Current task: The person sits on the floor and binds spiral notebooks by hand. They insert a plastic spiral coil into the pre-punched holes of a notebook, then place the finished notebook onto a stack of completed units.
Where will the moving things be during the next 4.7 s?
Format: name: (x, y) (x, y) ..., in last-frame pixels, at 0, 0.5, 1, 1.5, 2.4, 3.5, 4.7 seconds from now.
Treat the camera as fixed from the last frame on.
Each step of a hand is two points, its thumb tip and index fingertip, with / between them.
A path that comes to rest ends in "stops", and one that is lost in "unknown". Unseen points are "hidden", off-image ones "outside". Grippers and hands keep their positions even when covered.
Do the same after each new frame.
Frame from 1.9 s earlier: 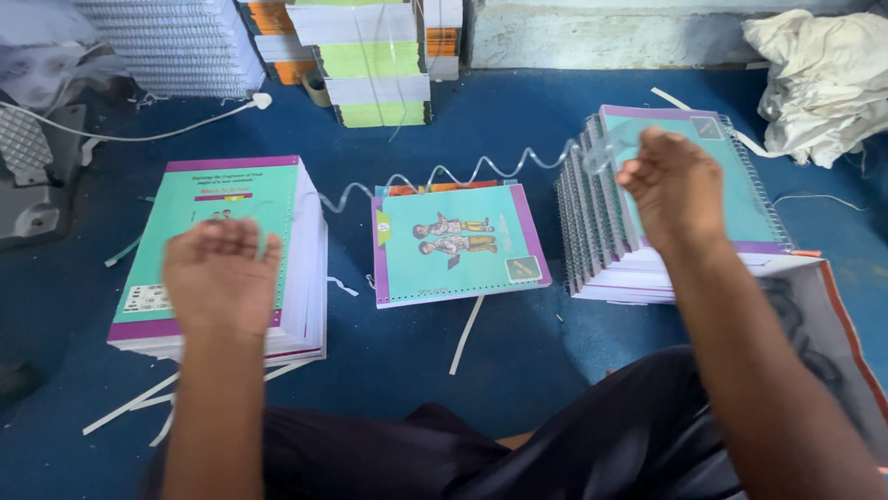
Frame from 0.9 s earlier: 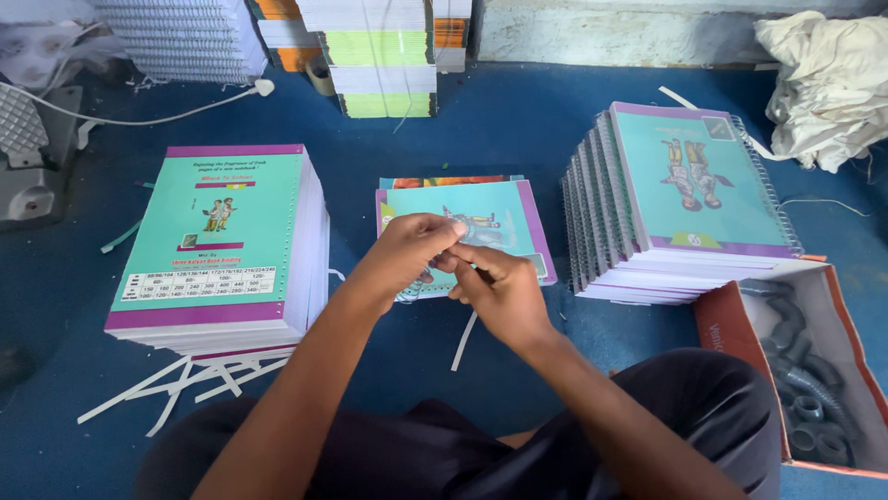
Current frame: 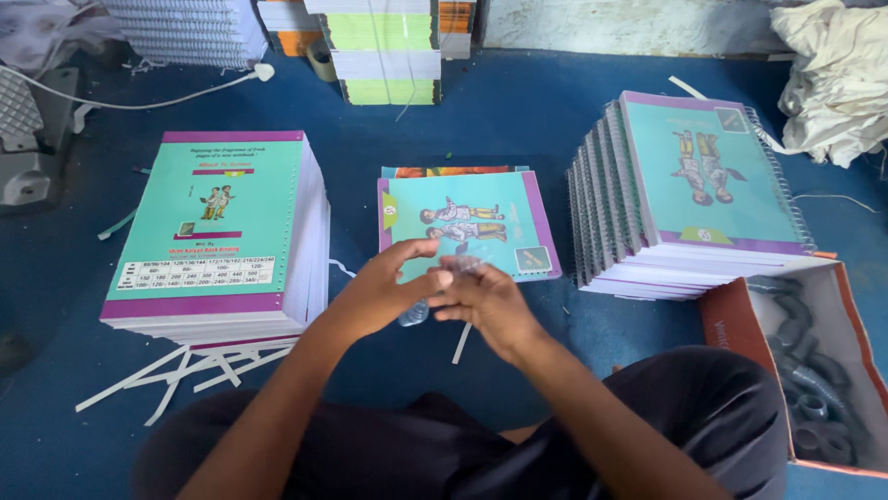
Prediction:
clear plastic spiral coil: (438, 282) (415, 290) (390, 309) (395, 312) (377, 308) (332, 341) (338, 328)
left hand: (439, 282)/(434, 246) (414, 303)/(414, 280) (389, 325)/(393, 297) (404, 328)/(407, 303) (388, 318)/(387, 302) (371, 296)/(366, 293) (372, 289)/(367, 300)
right hand: (450, 281)/(443, 263) (422, 313)/(420, 306) (416, 321)/(411, 312) (417, 315)/(414, 323) (407, 309)/(399, 319) (383, 304)/(374, 306) (380, 311)/(373, 308)

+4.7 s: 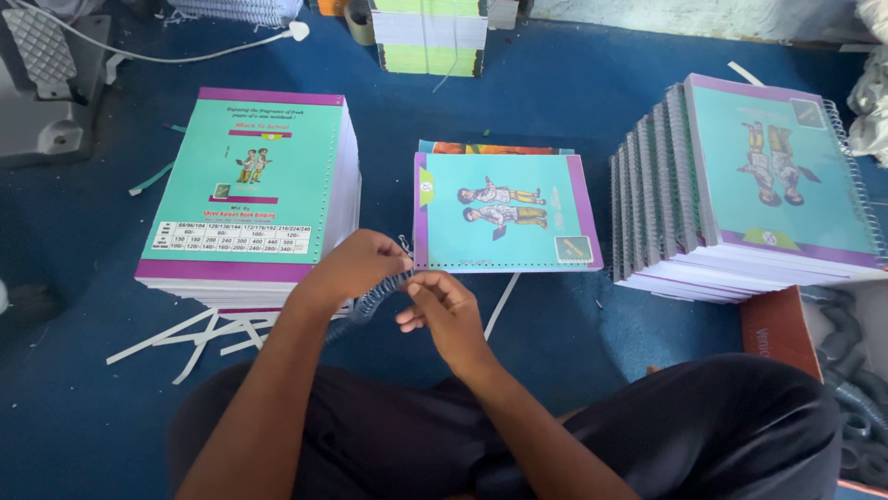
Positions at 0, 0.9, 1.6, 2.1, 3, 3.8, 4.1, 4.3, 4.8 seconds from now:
clear plastic spiral coil: (372, 299) (378, 304) (383, 302) (398, 312) (410, 319) (390, 322) (372, 321) (365, 322) (363, 321)
left hand: (409, 262)/(403, 273) (411, 256)/(410, 260) (428, 260)/(423, 256) (430, 272)/(426, 280) (430, 267)/(424, 279) (426, 282)/(416, 283) (406, 278)/(405, 283) stops
right hand: (416, 285)/(408, 282) (419, 272)/(414, 275) (430, 267)/(428, 272) (439, 275)/(435, 274) (440, 279)/(437, 279) (436, 273)/(429, 274) (419, 285)/(411, 277) stops

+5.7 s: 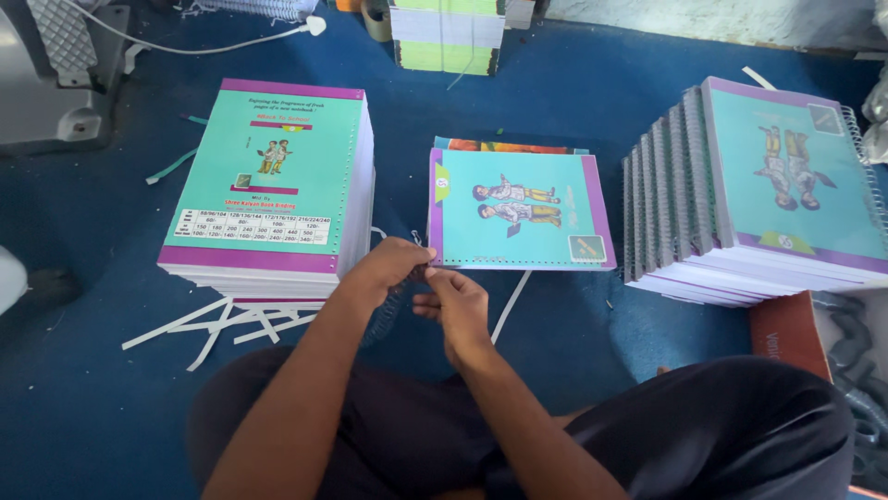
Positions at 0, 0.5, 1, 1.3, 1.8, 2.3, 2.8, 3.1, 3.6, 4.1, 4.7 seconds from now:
clear plastic spiral coil: (391, 300) (392, 298) (394, 298) (395, 293) (401, 286) (405, 284) (401, 287) (390, 300) (390, 298) (407, 282) (420, 275)
left hand: (431, 251)/(430, 267) (433, 250)/(433, 264) (433, 251)/(431, 262) (427, 259)/(429, 264) (422, 262)/(420, 255) (419, 278)/(416, 246) (427, 282)/(422, 252) (415, 273)/(416, 250) (422, 270)/(419, 245) (425, 256)/(421, 246) (421, 255)/(421, 252)
right hand: (433, 271)/(424, 275) (434, 265)/(426, 278) (434, 263)/(423, 278) (435, 257)/(430, 279) (433, 274)/(438, 264) (438, 271)/(434, 274) (433, 270)/(432, 278) (444, 269)/(434, 276) (441, 268)/(426, 276) (435, 263)/(421, 276) (444, 258)/(432, 272)

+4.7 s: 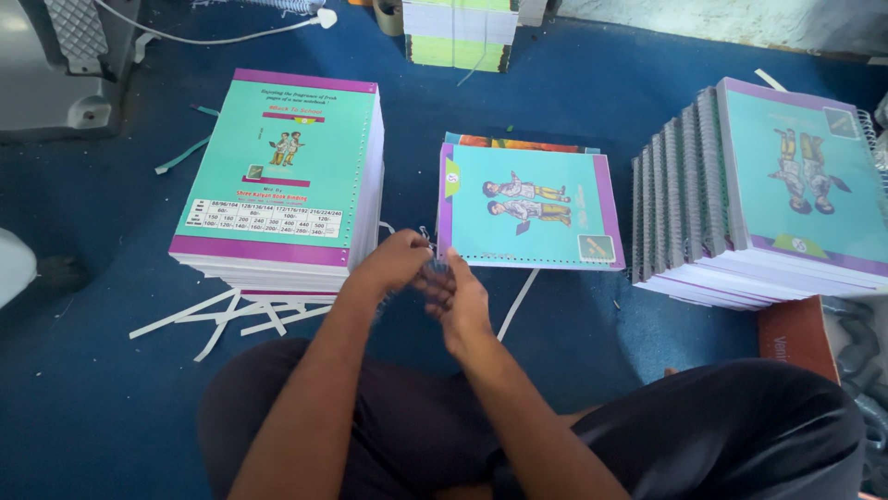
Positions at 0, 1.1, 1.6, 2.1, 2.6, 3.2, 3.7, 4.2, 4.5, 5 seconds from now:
clear plastic spiral coil: (427, 271) (423, 259) (429, 257) (431, 271) (430, 271) (422, 266) (424, 258) (427, 261) (416, 278) (411, 287)
left hand: (429, 251)/(428, 247) (435, 272)/(425, 239) (434, 271)/(427, 235) (437, 253)/(433, 247) (433, 258)/(429, 242) (425, 267)/(424, 240) (429, 274)/(425, 240) (423, 276)/(422, 241) (439, 277)/(436, 242) (442, 273)/(428, 232)

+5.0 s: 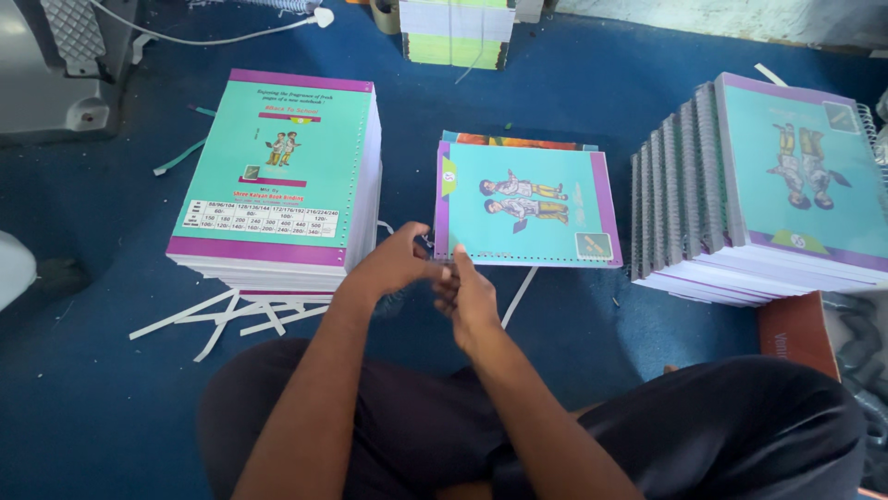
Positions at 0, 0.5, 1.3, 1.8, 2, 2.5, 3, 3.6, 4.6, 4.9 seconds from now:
clear plastic spiral coil: (411, 285) (419, 272) (426, 266) (429, 261) (423, 269) (414, 286) (419, 278) (428, 259) (425, 274) (423, 274)
right hand: (460, 250)/(443, 266) (451, 257)/(455, 257) (453, 251)/(449, 265) (450, 254)/(450, 265) (459, 254)/(445, 256) (467, 252)/(449, 258) (455, 258)/(455, 253) (449, 254)/(455, 247) (454, 256)/(445, 261) (463, 252)/(447, 259)

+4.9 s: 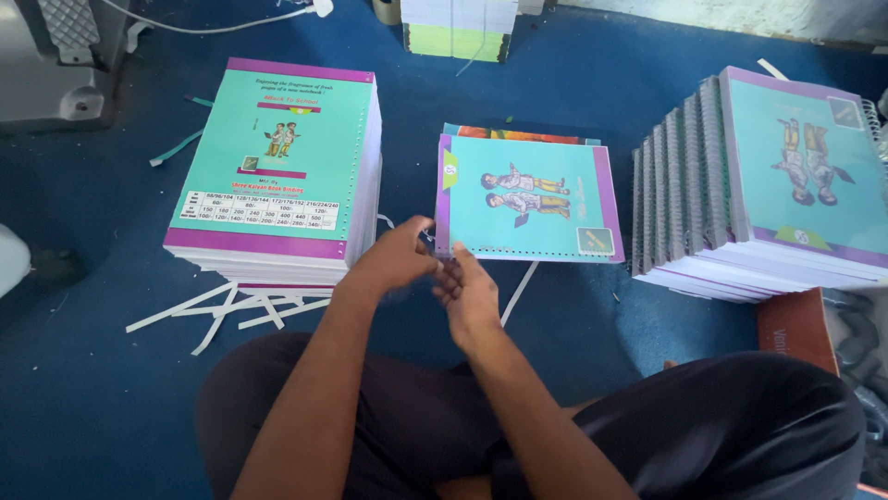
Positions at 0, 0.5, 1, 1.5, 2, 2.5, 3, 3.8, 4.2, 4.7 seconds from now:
clear plastic spiral coil: (423, 269) (433, 258) (431, 258) (429, 256) (422, 256) (427, 257) (427, 260) (432, 248) (395, 277) (398, 271)
left hand: (437, 267)/(431, 223) (430, 277)/(424, 219) (429, 274)/(423, 222) (439, 257)/(425, 220) (435, 268)/(426, 231) (433, 262)/(427, 225) (429, 264)/(430, 224) (427, 252)/(423, 218) (452, 264)/(456, 267) (445, 250)/(449, 254)
right hand: (463, 247)/(447, 254) (476, 241)/(455, 262) (478, 241)/(452, 258) (455, 250)/(458, 246) (450, 250)/(454, 244) (450, 250)/(453, 242) (450, 251)/(453, 244) (475, 249)/(456, 256) (474, 251)/(456, 264) (473, 244)/(462, 265)

